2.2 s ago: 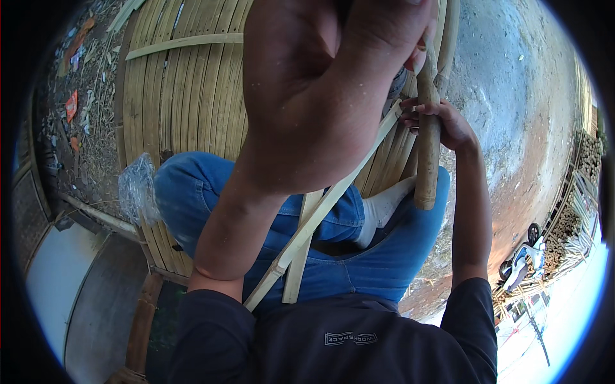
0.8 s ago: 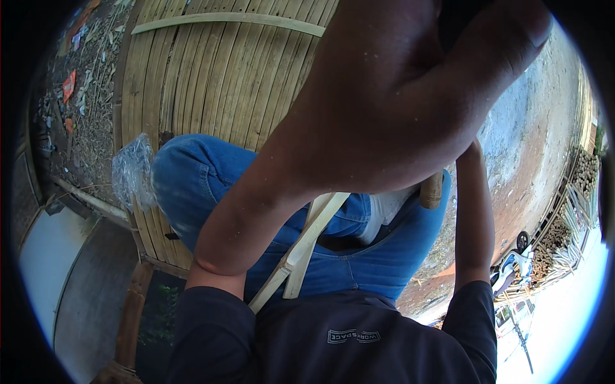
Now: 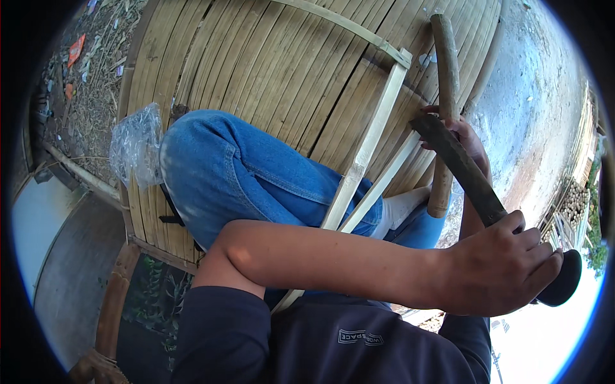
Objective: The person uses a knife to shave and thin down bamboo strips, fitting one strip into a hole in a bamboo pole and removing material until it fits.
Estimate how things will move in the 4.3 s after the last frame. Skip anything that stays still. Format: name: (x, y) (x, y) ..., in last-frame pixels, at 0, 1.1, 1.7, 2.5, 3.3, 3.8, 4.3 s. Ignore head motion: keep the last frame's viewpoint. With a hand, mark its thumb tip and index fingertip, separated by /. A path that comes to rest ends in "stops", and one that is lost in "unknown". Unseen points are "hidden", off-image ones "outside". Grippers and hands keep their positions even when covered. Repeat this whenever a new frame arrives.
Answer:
large knife with black handle: (482, 195) (483, 204) (443, 103) hidden (412, 60) hidden hidden
thick round wooden stick: (449, 108) (448, 107) (445, 75) (448, 114) (448, 113) (447, 113) (443, 186)
thin bamboo strip: (360, 211) (359, 207) (393, 157) (358, 205) (357, 203) (355, 203) (354, 207)
left hand: (531, 291)/(547, 254) (525, 313)/(546, 279) (573, 127)/(548, 48) unknown

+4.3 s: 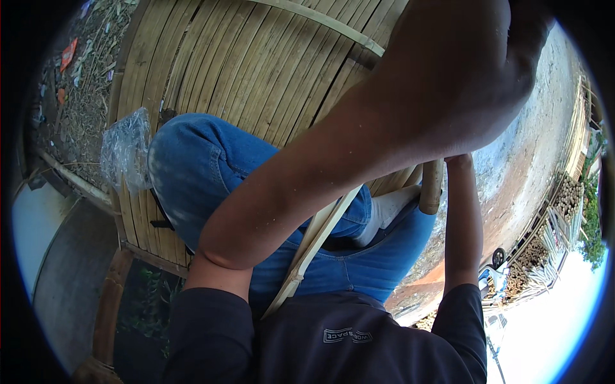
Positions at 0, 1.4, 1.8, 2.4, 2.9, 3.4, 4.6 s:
large knife with black handle: hidden (486, 152) (488, 160) (488, 181) (486, 205) (466, 204) (453, 197)
thick round wooden stick: (431, 182) (569, 223) (568, 275) (572, 274) (556, 280) (532, 281) (513, 274)
left hand: (527, 26)/(506, 40) (557, 226)/(564, 191) (555, 239)/(561, 196) (542, 260)/(557, 221) (524, 270)/(538, 247) (495, 265)/(506, 257) (491, 248)/(502, 239)
right hand: (431, 118)/(409, 105) (541, 214)/(551, 191) (552, 260)/(570, 248) (555, 252)/(571, 239) (523, 269)/(541, 252) (505, 281)/(520, 265) (490, 270)/(507, 257)

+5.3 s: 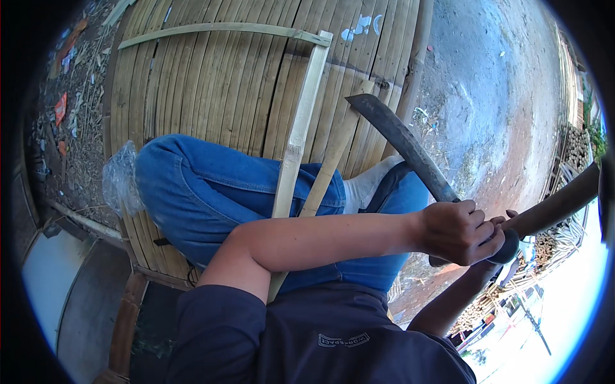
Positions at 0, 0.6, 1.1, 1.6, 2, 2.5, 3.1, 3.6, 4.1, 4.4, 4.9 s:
large knife with black handle: (434, 180) (432, 179) (432, 180) (431, 181) (425, 180) (420, 181) (410, 179) (418, 181) (418, 118) (464, 105) (358, 78)
thick round wooden stick: (529, 223) (517, 236) (519, 244) (516, 246) (501, 238) (492, 240) (468, 232) (486, 241) (401, 205) (350, 179) (356, 150)
thin bamboo strip: (319, 188) (319, 188) (319, 188) (319, 188) (319, 188) (319, 188) (319, 188) (319, 188) (319, 188) (301, 212) (310, 185)
left hand: (484, 240)/(496, 228) (475, 235)/(488, 224) (473, 238)/(485, 228) (468, 238)/(481, 229) (459, 231)/(468, 221) (448, 235)/(456, 226) (434, 230)/(436, 222) (447, 238)/(454, 230) (477, 179)/(501, 168) (490, 129)/(516, 94) outside
right hand: (506, 221)/(509, 209) (504, 253)/(504, 226) (505, 249)/(512, 230) (500, 251)/(507, 233) (485, 242)/(496, 224) (473, 246)/(482, 226) (455, 238)/(461, 222) (475, 251)/(476, 228) (436, 176)/(388, 149) (368, 168)/(341, 142) (347, 154)/(323, 135)

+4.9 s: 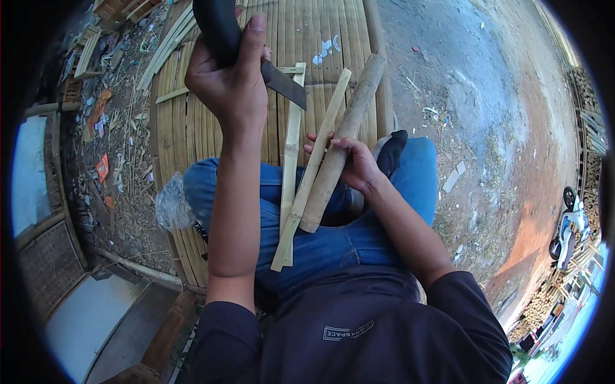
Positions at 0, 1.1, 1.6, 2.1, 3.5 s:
large knife with black handle: (266, 73) (230, 106) (286, 60) (307, 64) outside
thick round wooden stick: (344, 139) (340, 150) (341, 154) (345, 159) (343, 166)
thin bamboo strip: (311, 171) (313, 173) (314, 180) (321, 184) (322, 189)
left hand: (255, 19)/(247, 25) (182, 71)/(189, 85) outside/(276, 6) outside/(306, 7) outside
right hand: (336, 143)/(317, 136) (336, 144)/(326, 139) (337, 151)/(325, 147) (339, 159)/(330, 155) (340, 159)/(332, 158)

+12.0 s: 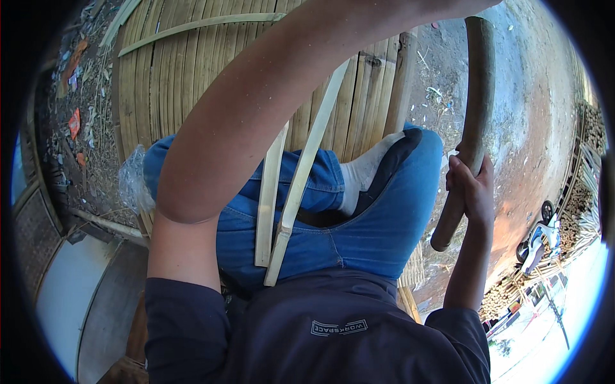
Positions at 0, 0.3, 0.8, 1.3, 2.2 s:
large knife with black handle: hidden (366, 32) (351, 28) (352, 36) hidden
thick round wooden stick: (476, 134) (447, 124) (430, 124) (432, 127) (505, 117)
right hand: (451, 155)/(458, 150) (424, 153)/(433, 144) (408, 154)/(416, 142) (410, 155)/(418, 139) (465, 134)/(481, 121)

